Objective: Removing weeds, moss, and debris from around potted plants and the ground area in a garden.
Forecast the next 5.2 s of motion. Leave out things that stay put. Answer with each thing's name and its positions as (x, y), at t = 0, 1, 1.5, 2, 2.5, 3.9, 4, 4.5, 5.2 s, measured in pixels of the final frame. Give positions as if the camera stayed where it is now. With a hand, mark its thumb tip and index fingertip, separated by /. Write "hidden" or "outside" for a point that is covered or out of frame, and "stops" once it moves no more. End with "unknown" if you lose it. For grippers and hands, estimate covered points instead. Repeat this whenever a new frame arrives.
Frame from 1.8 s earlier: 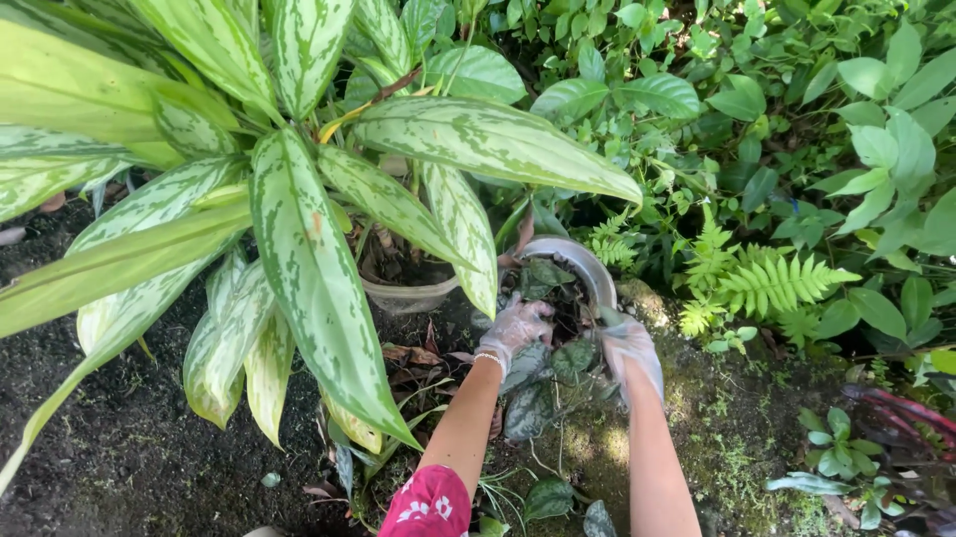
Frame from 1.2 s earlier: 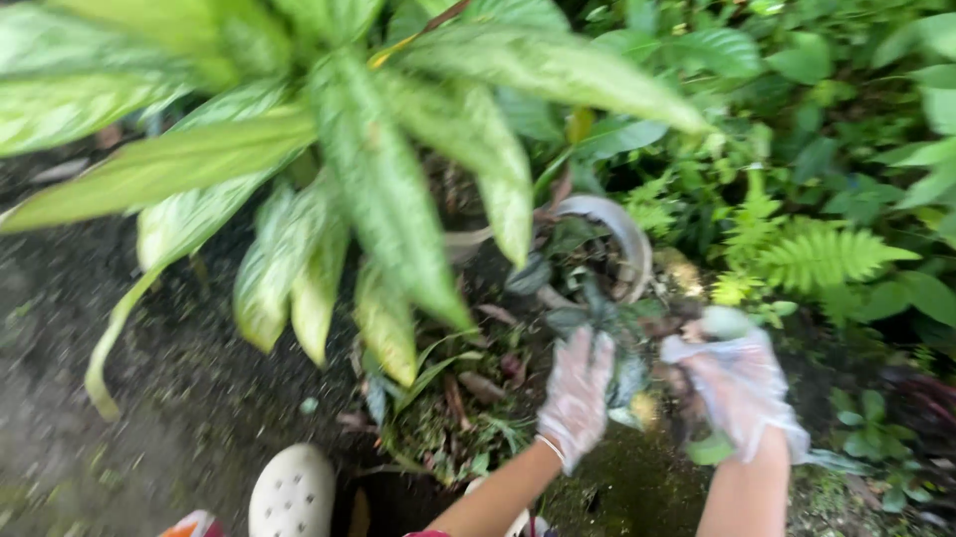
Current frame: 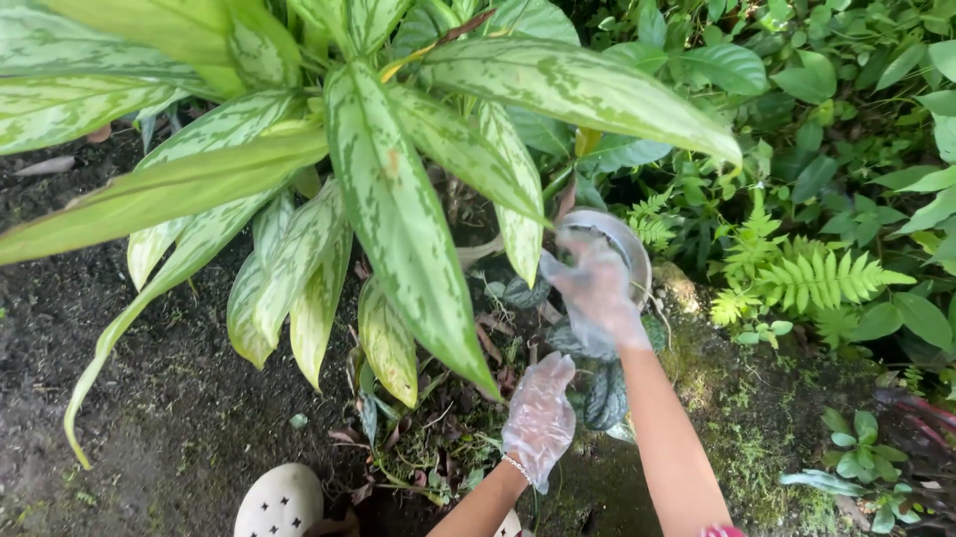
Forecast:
silver-patterned trailing plant: (586, 351) (586, 351) (598, 303) (627, 287) (655, 296) (626, 298) (630, 303) (604, 293) (605, 271)
long thin vine with a few leaves: hidden hidden hidden hidden hidden (668, 385) (673, 390) (715, 386) (823, 374)
left hand: (570, 401)/(573, 376) (562, 424)/(563, 407) (528, 358)/(524, 335) (581, 323)/(548, 308) (581, 335)/(552, 311) (692, 372)/(652, 357) (699, 367)/(656, 366) (691, 342)/(672, 348) (643, 317)/(647, 256)
right hand: (546, 286)/(558, 248) (457, 449)/(442, 409) (663, 300)/(662, 302) (639, 305)/(668, 276) (670, 335)/(666, 337) (784, 417)/(771, 388) (761, 349)/(742, 342) (766, 316)/(732, 306) (884, 448)/outside

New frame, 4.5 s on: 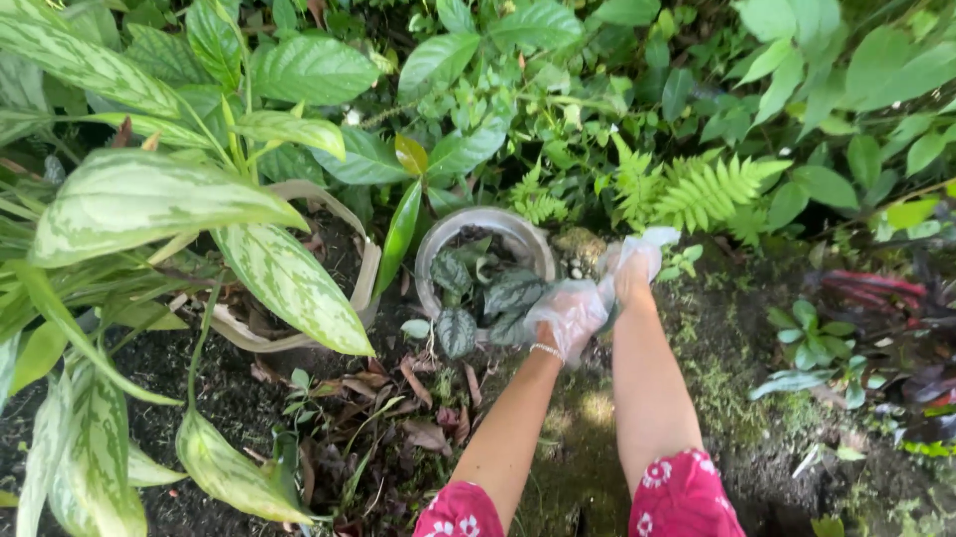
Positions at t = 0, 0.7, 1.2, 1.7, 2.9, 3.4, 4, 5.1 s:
silver-patterned trailing plant: (493, 294) (464, 281) (459, 281) (459, 290) (507, 295) stops
long thin vine with a few leaves: (638, 335) (698, 302) hidden hidden (648, 487) (364, 442) hidden hidden
pile of dead leaves and pulled weeds: (373, 425) (373, 425) (373, 425) (373, 425) (373, 425) (373, 425) (384, 451) (408, 455)
left hand: (605, 299)/(594, 309) (539, 301)/(515, 241) (513, 299)/(511, 252) (509, 304)/(506, 260) outside/(592, 510) (571, 474)/(565, 448) (432, 416)/(409, 387) (379, 419)/(370, 430)
right hand: (667, 241)/(636, 242) (763, 366)/(856, 365) (664, 268)/(679, 276) (555, 300)/(562, 321) outside outside (513, 348)/(515, 329) (365, 355)/(365, 364)

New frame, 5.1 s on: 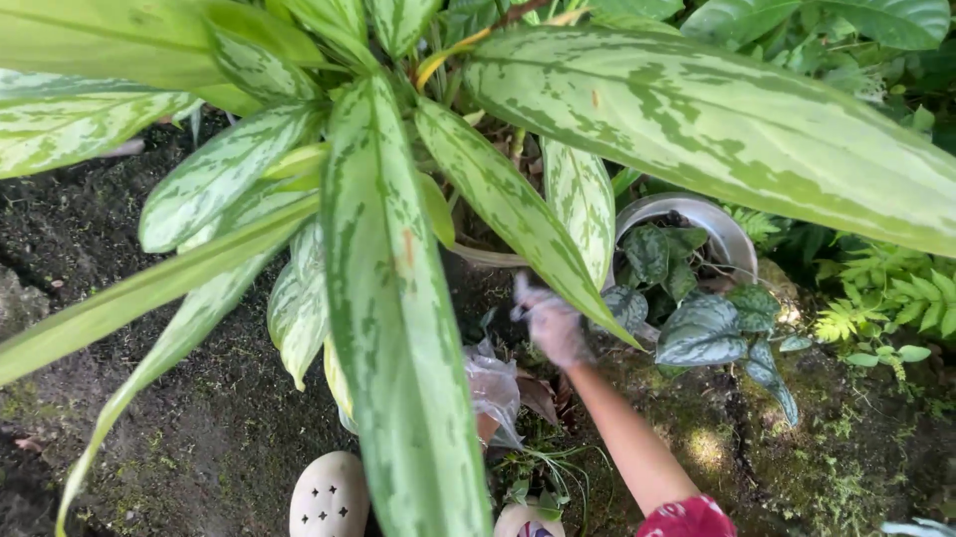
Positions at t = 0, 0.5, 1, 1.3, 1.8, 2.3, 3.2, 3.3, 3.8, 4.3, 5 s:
pile of dead leaves and pulled weeds: (515, 418) (479, 415) (515, 430) (477, 432) (482, 421) (490, 429) (478, 373) stops
left hand: (500, 371)/(482, 374) (499, 385)/(485, 373) (508, 380)/(492, 366) (503, 380)/(490, 363) (521, 395)/(489, 358) (493, 362)/(490, 365) (699, 454)/(703, 409) (708, 453)/(719, 414) (722, 450)/(747, 427) (689, 474)/(696, 451) (685, 527)/(714, 480)
right hand: (520, 309)/(517, 318) (511, 292)/(506, 297) (515, 291)/(524, 292) (469, 360)/(458, 358) (576, 306)/(546, 300) (503, 389)/(496, 392) (756, 520)/(745, 519) outside (840, 491)/(836, 484) outside (854, 525)/(834, 528)

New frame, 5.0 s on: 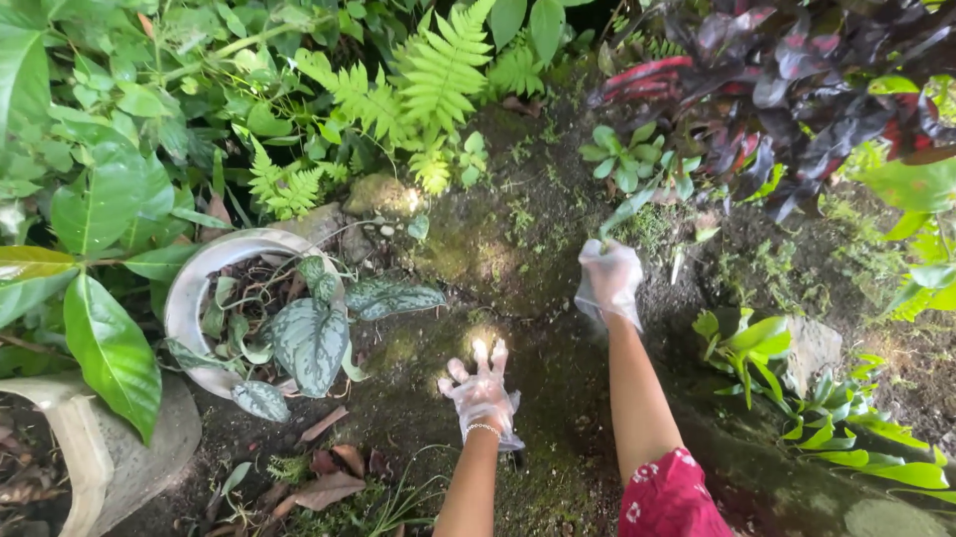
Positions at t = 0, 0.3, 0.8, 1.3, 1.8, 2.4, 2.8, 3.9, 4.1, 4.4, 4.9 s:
right hand: (598, 243)/(597, 256) (637, 229)/(624, 243) (566, 234)/(578, 238) (556, 214)/(566, 232) (562, 247)/(569, 225) (513, 206)/(523, 204) (574, 189)/(556, 209) (526, 216)/(532, 213) (529, 241)/(526, 214) (513, 246)/(508, 234) (525, 257)/(525, 258)

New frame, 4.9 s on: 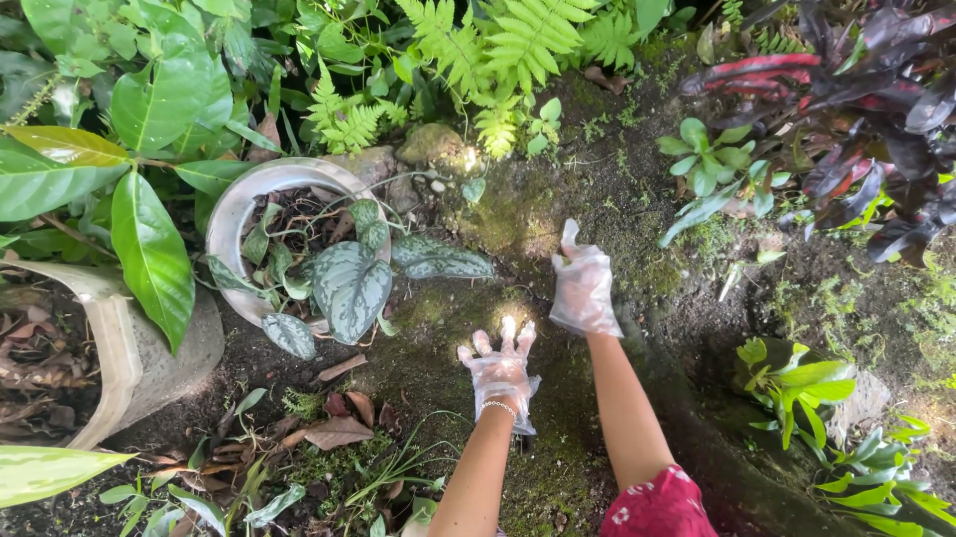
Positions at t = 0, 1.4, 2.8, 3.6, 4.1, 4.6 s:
small round-leaved weed: (544, 127) (544, 127) (544, 127) (538, 106) (554, 116) (530, 174)
left hand: (537, 384)/(528, 330) (537, 381)/(525, 331) (477, 328)/(442, 282) (479, 328)/(447, 290) stops
right hand: (572, 252)/(571, 252) (528, 267)/(525, 264) (511, 170)/(508, 175) (491, 149)/(516, 136) (534, 142)/(559, 112) (536, 187)/(536, 196)

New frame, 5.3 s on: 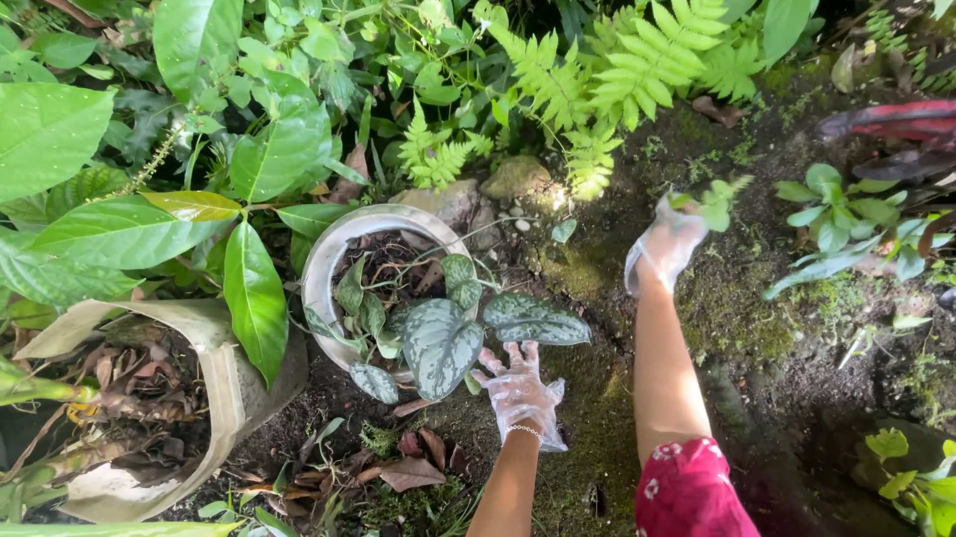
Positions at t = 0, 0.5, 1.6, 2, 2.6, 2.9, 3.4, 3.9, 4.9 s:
light green fern: (635, 72) (635, 72) (635, 72) (635, 72) (635, 72) (576, 56) (626, 97) (683, 327) outside
small round-leaved weed: (714, 203) (721, 183) (742, 217) (744, 184) (610, 136) hidden hidden hidden hidden
left hand: (561, 386)/(527, 341) (559, 384)/(524, 341) (560, 388)/(523, 345) (562, 385)/(523, 347) (558, 378)/(522, 343) (553, 380)/(518, 344) (557, 385)/(524, 346) (546, 422)/(512, 362) outside
right hand: (656, 205)/(667, 195) (700, 181)/(699, 177) (722, 222)/(735, 217) (733, 209)/(728, 216) (626, 135)/(624, 132) (582, 104)/(579, 98) (586, 122)/(591, 116) (654, 366)/(645, 350) outside

